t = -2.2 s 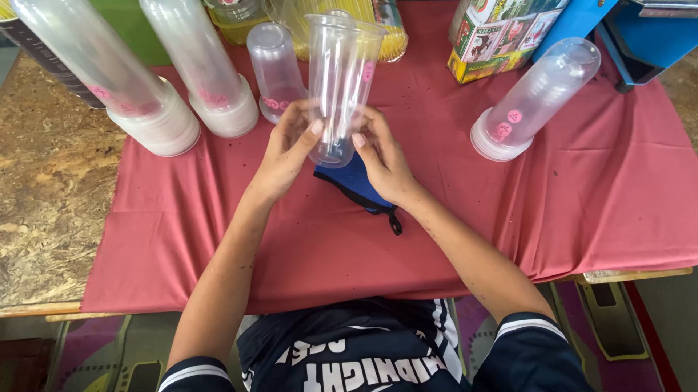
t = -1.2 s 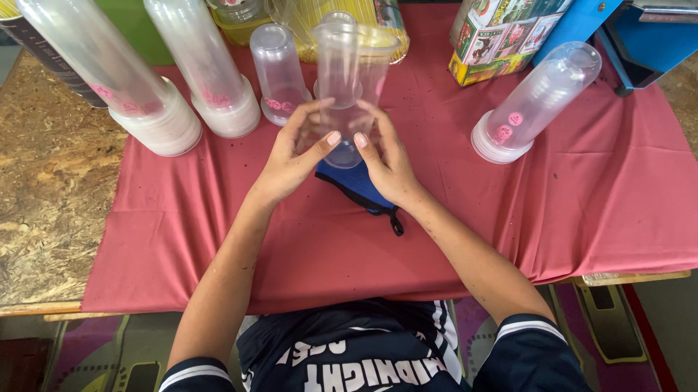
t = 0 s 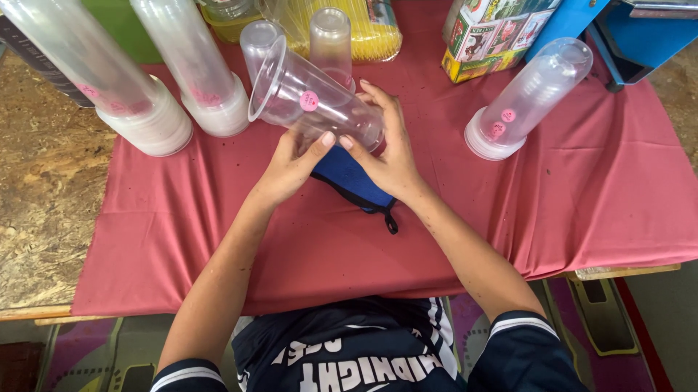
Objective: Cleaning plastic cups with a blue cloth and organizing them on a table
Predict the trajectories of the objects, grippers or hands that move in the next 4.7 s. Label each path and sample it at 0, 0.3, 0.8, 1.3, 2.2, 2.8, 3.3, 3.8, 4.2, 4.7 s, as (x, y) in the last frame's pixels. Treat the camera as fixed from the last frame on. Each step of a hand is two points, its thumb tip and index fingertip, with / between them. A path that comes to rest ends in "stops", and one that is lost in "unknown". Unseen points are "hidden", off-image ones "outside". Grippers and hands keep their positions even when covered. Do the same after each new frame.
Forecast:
clear plastic cup with pink sticker: (316, 101) (304, 85) (440, 56) (461, 67) (451, 69) stops
clear plastic cup with pink sticker: (534, 91) (534, 91) (534, 91) (534, 91) (534, 91) (530, 87) (578, 47) (585, 53) (572, 72) (556, 77)
left hand: (336, 134)/(338, 118) (315, 119)/(314, 104) (328, 131)/(304, 96) (336, 135)/(318, 102) (334, 133)/(315, 99) (340, 136)/(322, 102) (440, 199)/(435, 144) (546, 146)/(499, 88) (516, 149)/(490, 95) (517, 150)/(472, 92)
right hand: (342, 137)/(365, 83) (339, 147)/(353, 87) (481, 37)/outside (462, 29)/(479, 47) (491, 36)/(541, 26) (541, 49)/(583, 54) (596, 6)/outside (564, 36)/outside (563, 55)/(600, 24) (558, 60)/(586, 32)

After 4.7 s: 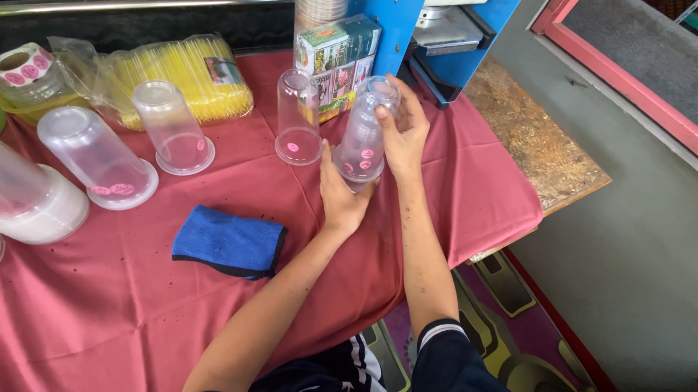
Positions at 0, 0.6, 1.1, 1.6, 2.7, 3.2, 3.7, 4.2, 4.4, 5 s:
clear plastic cup with pink sticker: (368, 127) (383, 106) (341, 91) (296, 75) (293, 117) (287, 125) stops
left hand: (379, 179)/(326, 137) (379, 181)/(330, 145) (379, 186)/(337, 151) (379, 187)/(338, 152) (378, 182)/(331, 151) (242, 175)/(227, 147) (59, 185)/outside outside outside outside
right hand: (378, 104)/(392, 79) (420, 70)/(413, 47) unknown

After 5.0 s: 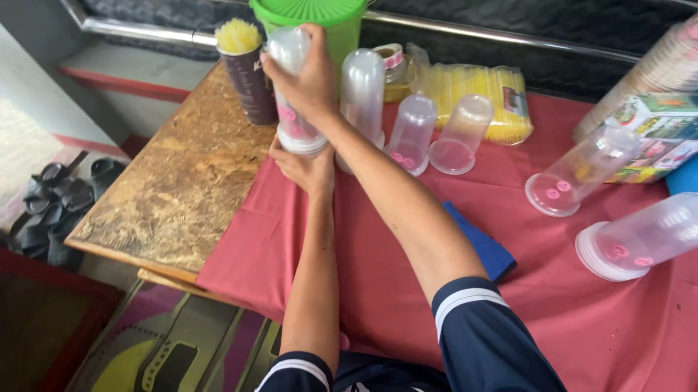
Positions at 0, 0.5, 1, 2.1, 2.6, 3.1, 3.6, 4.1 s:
clear plastic cup with pink sticker: (294, 83) (287, 85) (284, 85) (281, 95) (373, 128) (465, 160) (480, 181) (523, 188)
clear plastic cup with pink sticker: hidden hidden hidden hidden hidden (449, 158) (465, 176) (507, 187)
left hand: (333, 136)/(279, 135) (337, 135)/(281, 139) (335, 137)/(281, 140) (333, 135)/(274, 141) (328, 139)/(272, 154) (316, 130)/(264, 142) (424, 149)/(431, 161) (457, 191)/(463, 188)
right hand: (265, 56)/(299, 30) (258, 65)/(279, 31) (250, 63)/(270, 37) (249, 78)/(260, 76) (311, 32)/(340, 34) (522, 158)/(525, 149) (507, 190)/(516, 183) (538, 180)/(548, 171)

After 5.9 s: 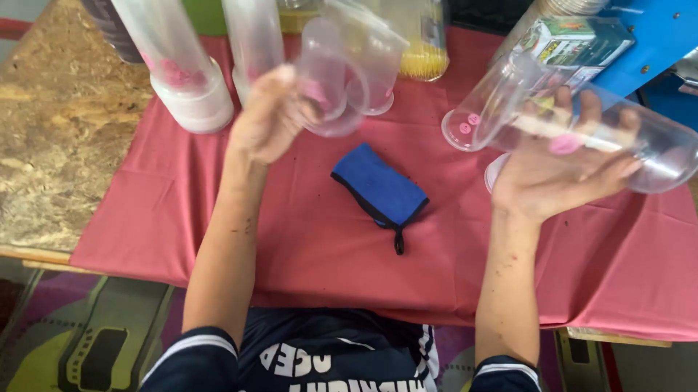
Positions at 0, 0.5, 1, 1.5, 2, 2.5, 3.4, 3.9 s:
clear plastic cup with pink sticker: (589, 125) (527, 124) (504, 123) (496, 124) (449, 113) (377, 88) (368, 145) (367, 147)
clear plastic cup with pink sticker: (347, 71) (257, 42) (311, 138) (250, 130) (234, 135) stops
blue cloth with black trim: (380, 186) (380, 186) (380, 186) (380, 186) (380, 186) (380, 186) (428, 136) (389, 160)
left hand: (292, 84)/(294, 87) (214, 49)/(226, 35) (280, 107)/(278, 124) (223, 140)/(226, 143) (163, 76)/(186, 65) (355, 93)/(331, 52) (362, 100)/(360, 95) (362, 106)/(365, 100)
right hand: (629, 162)/(619, 115) (568, 134)/(547, 97) (549, 121)/(522, 95) (539, 121)/(512, 93) (465, 112)/(480, 112) (384, 153)/(394, 128) (415, 148)/(435, 108) (367, 171)/(378, 140)

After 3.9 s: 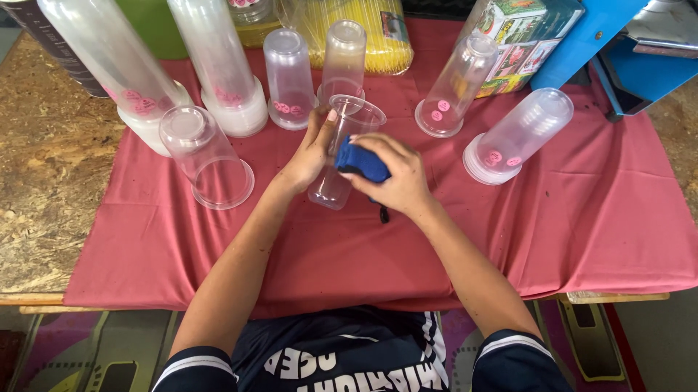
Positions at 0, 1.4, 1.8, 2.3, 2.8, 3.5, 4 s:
clear plastic cup with pink sticker: (344, 150) (342, 162) (344, 153) (346, 148) (349, 146) (342, 165) (340, 167)
blue cloth with black trim: (363, 161) (362, 154) (356, 163) (332, 202) (335, 196) (380, 147) (366, 159)
left hand: (332, 112)/(335, 105) (349, 116)/(357, 121) (333, 111)/(349, 128) (330, 105)/(348, 126) (336, 106)/(358, 131) (355, 124)/(354, 141) (357, 125)/(344, 127)
right hand: (344, 174)/(350, 144) (352, 167)/(352, 131) (345, 179)/(343, 144) (318, 218)/(316, 183) (323, 210)/(319, 176) (366, 156)/(372, 122) (352, 169)/(356, 134)

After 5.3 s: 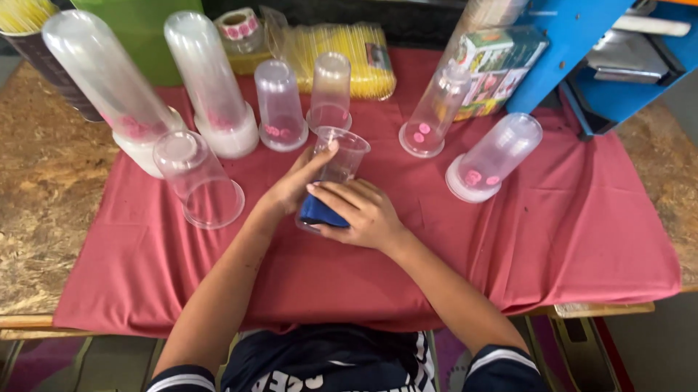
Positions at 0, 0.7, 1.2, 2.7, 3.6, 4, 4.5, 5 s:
clear plastic cup with pink sticker: (330, 177) (331, 173) (330, 183) (327, 188) (328, 177) (323, 168) (326, 162) (323, 160)
blue cloth with black trim: (324, 210) (313, 229) (312, 237) (364, 172) (334, 202) (327, 209) (323, 213) (315, 225)
left hand: (342, 140)/(326, 141) (321, 140)/(344, 143) (334, 156)/(330, 157) (332, 147)/(343, 158) (333, 147)/(328, 142) (299, 131)/(316, 130) (310, 131)/(309, 121) (311, 130)/(317, 131)
right hand: (312, 230)/(311, 193) (305, 249)/(302, 211) (307, 255)/(301, 217) (350, 177)/(359, 151) (324, 213)/(325, 183) (316, 225)/(315, 194) (313, 226)/(311, 197) (306, 240)/(299, 210)

